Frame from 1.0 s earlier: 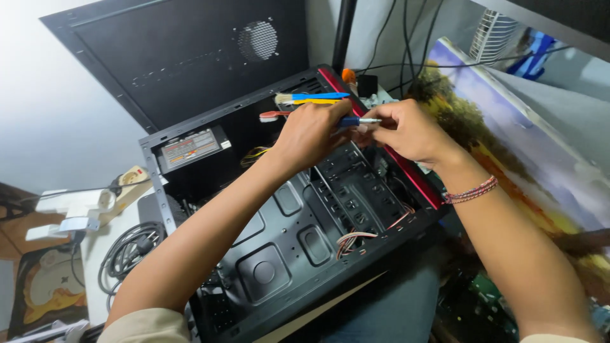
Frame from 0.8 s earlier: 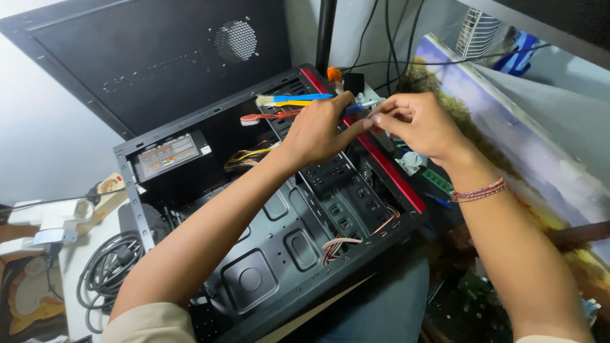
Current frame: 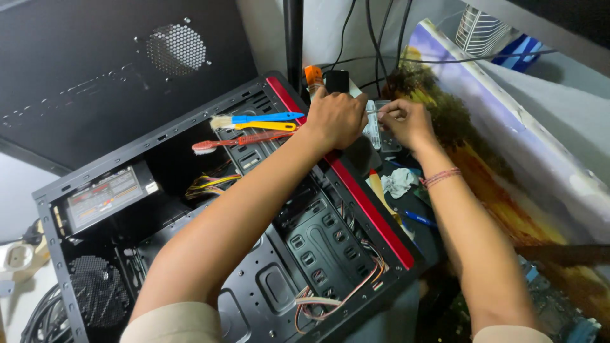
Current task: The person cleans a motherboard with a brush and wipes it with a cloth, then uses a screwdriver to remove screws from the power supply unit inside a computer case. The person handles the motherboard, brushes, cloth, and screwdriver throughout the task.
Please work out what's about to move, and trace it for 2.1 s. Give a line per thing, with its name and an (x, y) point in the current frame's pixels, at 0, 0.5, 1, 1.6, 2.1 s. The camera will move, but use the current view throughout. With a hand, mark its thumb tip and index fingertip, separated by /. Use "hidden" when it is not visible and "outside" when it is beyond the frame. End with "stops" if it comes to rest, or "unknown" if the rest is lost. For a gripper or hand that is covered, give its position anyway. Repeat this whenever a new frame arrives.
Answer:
blue-handled screwdriver: hidden hidden hidden (371, 101) (302, 146)
left hand: (366, 113)/(359, 105) (363, 109)/(357, 104) (368, 110)/(361, 95) (368, 110)/(369, 94) (300, 133)/(295, 129)
right hand: (380, 115)/(382, 113) (370, 116)/(372, 112) (370, 116)/(369, 112) (366, 123)/(374, 103) (305, 165)/(304, 130)

